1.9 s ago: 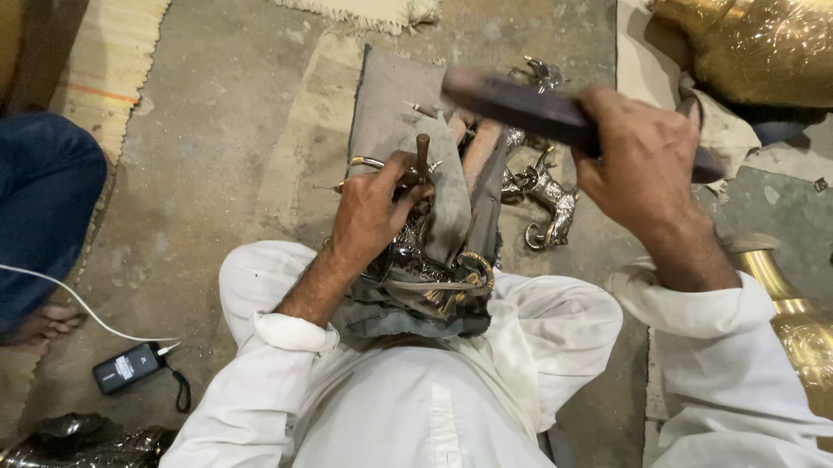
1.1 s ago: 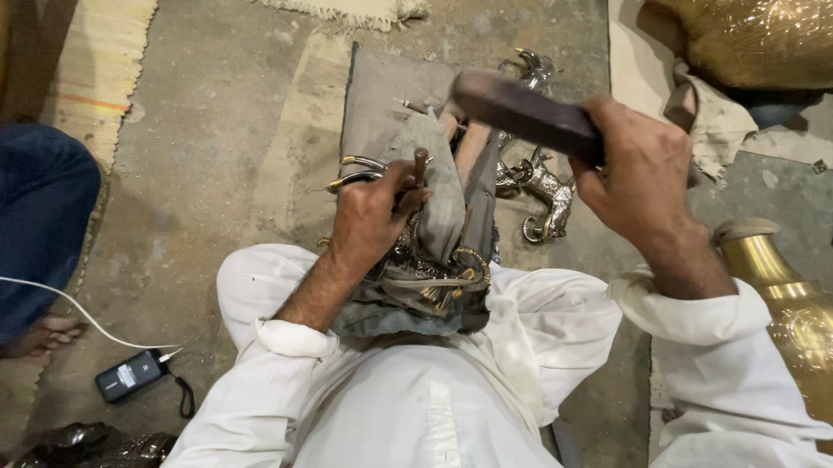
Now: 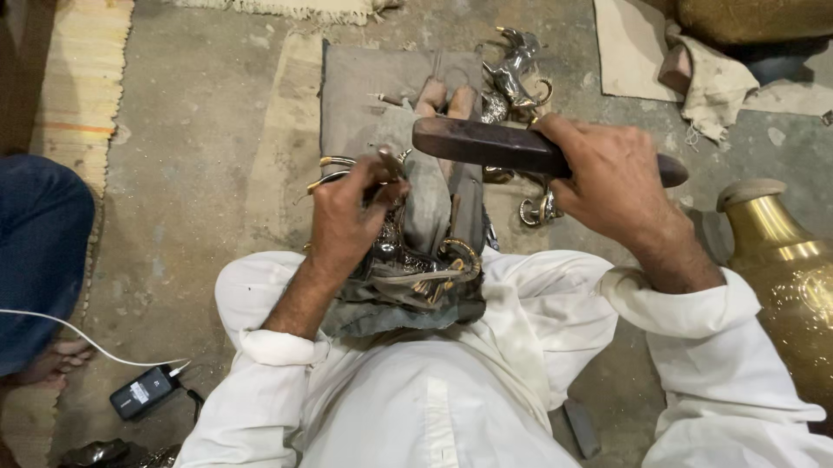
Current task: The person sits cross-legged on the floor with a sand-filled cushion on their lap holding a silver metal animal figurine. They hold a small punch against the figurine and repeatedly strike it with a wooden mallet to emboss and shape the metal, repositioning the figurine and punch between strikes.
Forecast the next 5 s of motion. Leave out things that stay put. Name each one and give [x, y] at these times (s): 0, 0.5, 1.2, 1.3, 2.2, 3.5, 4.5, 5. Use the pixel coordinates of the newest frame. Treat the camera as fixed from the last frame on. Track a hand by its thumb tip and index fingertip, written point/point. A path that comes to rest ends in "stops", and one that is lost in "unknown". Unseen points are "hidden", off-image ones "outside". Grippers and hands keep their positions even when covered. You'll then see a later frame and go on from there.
dark wooden mallet: [549, 152] [551, 160] [546, 168] [544, 179] [518, 184] [509, 199] [560, 167] [575, 136]
small metal punch: [389, 169] [413, 185] [405, 187] [403, 196] [400, 177] [403, 165] [413, 170] [421, 166]
left hand: [399, 184]/[393, 165] [414, 197]/[415, 171] [408, 197]/[405, 175] [412, 199]/[411, 177] [409, 192]/[399, 171] [399, 192]/[398, 160] [409, 191]/[405, 165] [418, 190]/[415, 161]
right hand: [556, 174]/[544, 130] [553, 174]/[543, 138] [552, 180]/[561, 148] [555, 189]/[546, 162] [532, 214]/[535, 182] [506, 222]/[521, 193] [561, 186]/[550, 139] [562, 163]/[573, 132]

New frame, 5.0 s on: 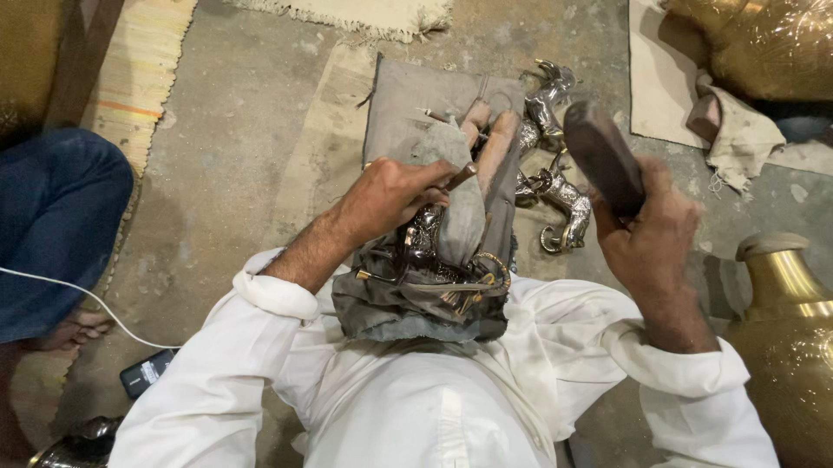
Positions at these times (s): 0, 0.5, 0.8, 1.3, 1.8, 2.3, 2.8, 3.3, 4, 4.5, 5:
dark wooden mallet: [612, 169] [590, 207] [592, 204] [595, 194] [594, 220] [594, 206] [595, 218] [597, 208] [614, 187] [587, 212] [588, 198]
small metal punch: [456, 181] [459, 186] [456, 181] [462, 186] [456, 181] [469, 186] [461, 184] [471, 186] [472, 177] [481, 175] [479, 182]
left hand: [450, 204]/[451, 175] [447, 208]/[452, 182] [450, 206]/[450, 177] [451, 206]/[453, 183] [451, 204]/[452, 174] [454, 206]/[462, 183] [453, 205]/[456, 178] [459, 208]/[464, 179] [460, 203]/[464, 173] [463, 199]/[470, 171] [462, 202]/[469, 177]
right hand: [595, 194]/[610, 165] [591, 219]/[592, 189] [590, 218]/[592, 185] [592, 217]/[594, 184] [589, 232]/[588, 195] [597, 220]/[604, 190] [594, 234]/[594, 196] [601, 224]/[607, 194] [587, 212]/[611, 196] [587, 232]/[603, 205] [589, 222]/[604, 195]

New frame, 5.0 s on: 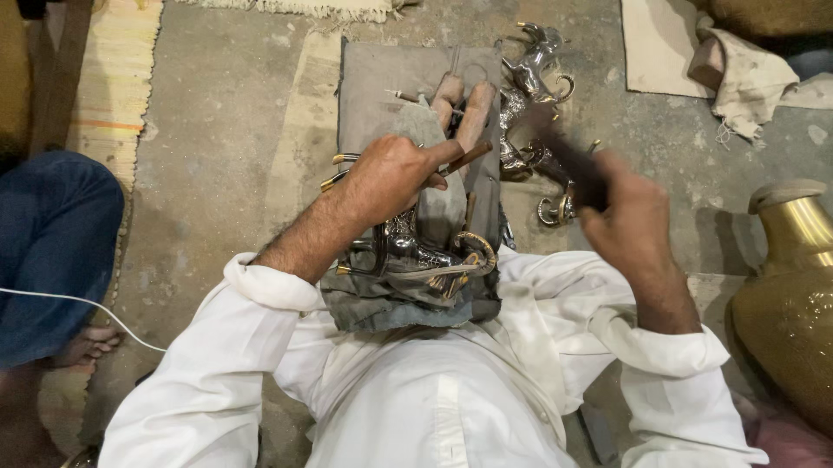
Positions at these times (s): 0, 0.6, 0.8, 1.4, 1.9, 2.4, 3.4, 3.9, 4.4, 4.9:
dark wooden mallet: [575, 166] [580, 180] [623, 154] [568, 164] [565, 190] [526, 199] [529, 349] [500, 337] stops
small metal punch: [462, 161] [459, 164] [457, 150] [466, 164] [468, 166] [445, 161] [269, 206] [284, 216] [284, 199] [284, 185]
large silver ram figurine: [401, 230] [401, 230] [401, 230] [401, 230] [401, 230] [401, 230] [401, 230] [399, 217] [403, 216] [416, 213]
left hand: [447, 184]/[451, 157] [440, 189]/[444, 162] [445, 181]/[448, 147] [444, 187]/[451, 158] [443, 190]/[450, 162] [433, 191]/[435, 158] [295, 216]/[283, 201] [297, 225]/[303, 222] [378, 223]/[374, 198] [293, 161]/[306, 170]
right hand: [581, 191]/[594, 161] [580, 200]/[588, 169] [575, 181]/[591, 166] [554, 205]/[572, 169] [548, 211]/[566, 169] [527, 230]/[543, 201] [528, 299]/[529, 283] [459, 246]/[462, 230] [469, 235]/[475, 243] [475, 247]/[477, 255]

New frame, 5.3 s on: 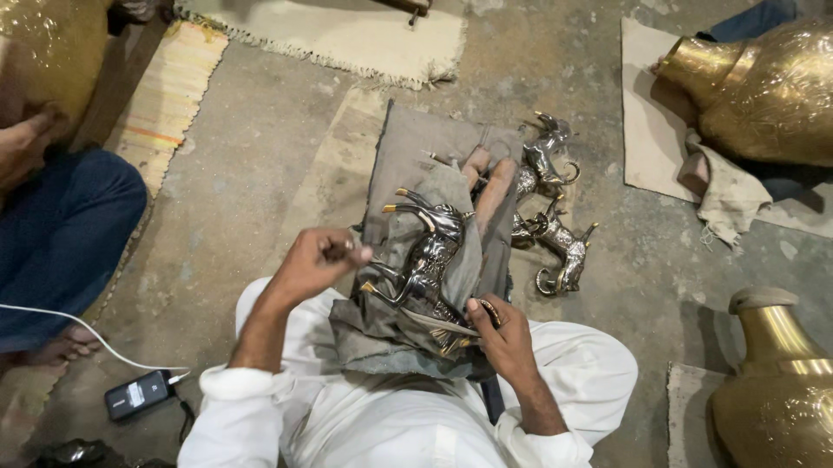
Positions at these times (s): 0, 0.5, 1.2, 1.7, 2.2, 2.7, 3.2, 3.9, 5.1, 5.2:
small metal punch: [338, 250] [287, 271] [364, 324] [371, 295] [415, 263] [329, 254] [349, 252] hidden [298, 237] [307, 239]
large silver ram figurine: [432, 260] [450, 256] [452, 251] [423, 261] [463, 268] [454, 267] stops
grey cloth strap: [433, 324] [400, 315] [404, 328] [389, 339] [411, 318] [361, 295] [373, 311] [371, 308] [455, 326] [455, 326]
left hand: [364, 257]/[338, 269] [309, 281]/[304, 270] [396, 335]/[384, 320] [393, 300]/[366, 262] [433, 282]/[425, 241] [339, 285]/[343, 264] [369, 262]/[386, 249] [387, 216]/[388, 207] [311, 238]/[308, 227] [323, 243]/[312, 223]
right hand: [472, 304]/[474, 322] [494, 311]/[477, 322] [445, 330]/[446, 321] [401, 350]/[405, 338] [417, 351]/[440, 317] [455, 331]/[460, 321] [471, 320]/[474, 309] [474, 318]/[478, 314] [529, 314]/[530, 306] [508, 335]/[509, 323]

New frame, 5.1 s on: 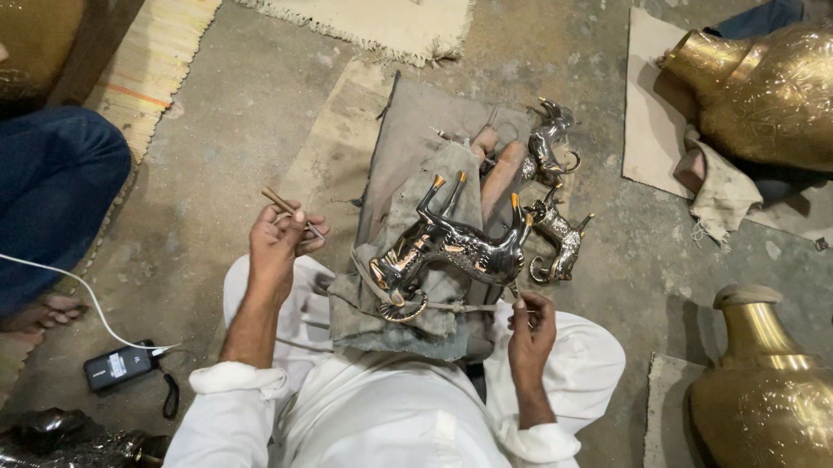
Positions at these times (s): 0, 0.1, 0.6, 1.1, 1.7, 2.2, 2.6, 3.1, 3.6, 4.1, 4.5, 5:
dark wooden mallet: [475, 378] [475, 378] [523, 334] [577, 168] [499, 187] [521, 163] [492, 117] [498, 148] [550, 138] [591, 175] [589, 196] [606, 242]
small metal punch: [292, 212] [300, 215] [397, 199] [406, 208] [411, 191] [408, 193] [394, 198] [396, 198] [417, 194] [434, 196] [446, 205] [420, 201]
left hand: [305, 214]/[302, 203] [317, 220]/[307, 198] [412, 232]/[408, 208] [415, 235]/[406, 213] [425, 222]/[415, 201] [422, 216]/[414, 199] [415, 221]/[401, 207] [422, 221]/[406, 209] [429, 220]/[419, 204] [439, 227]/[432, 200] [439, 233]/[442, 206] [435, 224]/[430, 200]
right hand: [521, 301]/[523, 293] [499, 322]/[500, 309] [512, 322]/[507, 313] [555, 216]/[577, 196] [517, 232]/[523, 209] [513, 173]/[503, 144] [489, 135]/[485, 104] [507, 162]/[502, 133] [549, 144]/[541, 124] [585, 174]/[579, 149] [593, 203]/[587, 177] [592, 248]/[584, 217]

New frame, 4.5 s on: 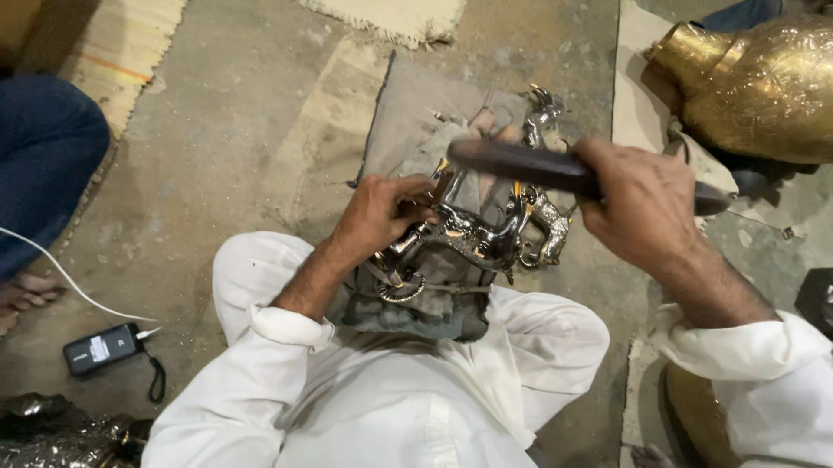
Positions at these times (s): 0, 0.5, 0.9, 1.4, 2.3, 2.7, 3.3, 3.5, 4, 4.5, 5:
dark wooden mallet: [586, 175] [599, 222] [529, 131] [545, 131] [602, 183] [612, 189] [580, 153] [539, 134] [607, 193] [598, 216] [583, 175]
small metal punch: [440, 187] [415, 182] [400, 181] [394, 193] [437, 195] [415, 186] [404, 205] [405, 202] [439, 204] [459, 215] [427, 198]
left hand: [433, 216]/[436, 188] [429, 206]/[424, 181] [416, 206]/[409, 191] [414, 207]/[403, 197] [432, 216]/[435, 187] [427, 213]/[422, 192] [425, 217]/[412, 205] [425, 216]/[413, 202] [442, 220]/[440, 198] [445, 233]/[463, 212] [434, 221]/[430, 197]
right hand: [586, 186]/[581, 160] [583, 231]/[576, 200] [530, 156]/[539, 119] [524, 131]/[514, 117] [593, 180]/[586, 169] [596, 196]/[582, 173] [548, 152]/[530, 132] [549, 141]/[546, 108] [594, 191]/[583, 172] [591, 233]/[608, 210] [580, 199]/[591, 172]

